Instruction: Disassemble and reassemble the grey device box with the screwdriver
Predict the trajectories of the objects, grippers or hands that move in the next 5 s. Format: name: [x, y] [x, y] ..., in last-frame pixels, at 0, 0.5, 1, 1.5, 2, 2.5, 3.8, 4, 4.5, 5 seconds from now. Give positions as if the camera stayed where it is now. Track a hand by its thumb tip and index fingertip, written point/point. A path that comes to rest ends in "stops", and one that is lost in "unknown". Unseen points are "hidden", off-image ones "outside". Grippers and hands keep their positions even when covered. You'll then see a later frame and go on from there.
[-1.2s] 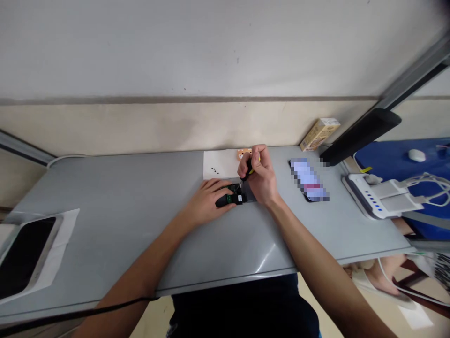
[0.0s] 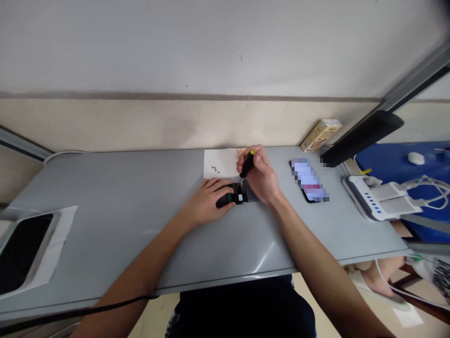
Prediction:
black and yellow screwdriver: [247, 166] [251, 164] [255, 164] [251, 167] [256, 169] [251, 169] [250, 168] [252, 169] [254, 165] [250, 167]
right hand: [257, 148]/[250, 157] [256, 149]/[254, 156] [267, 144]/[254, 156] [264, 146]/[252, 157] [253, 154]/[256, 157] [259, 150]/[256, 158] [255, 154]/[249, 160] [259, 151]/[256, 160] [269, 146]/[256, 154] [265, 146]/[248, 158]

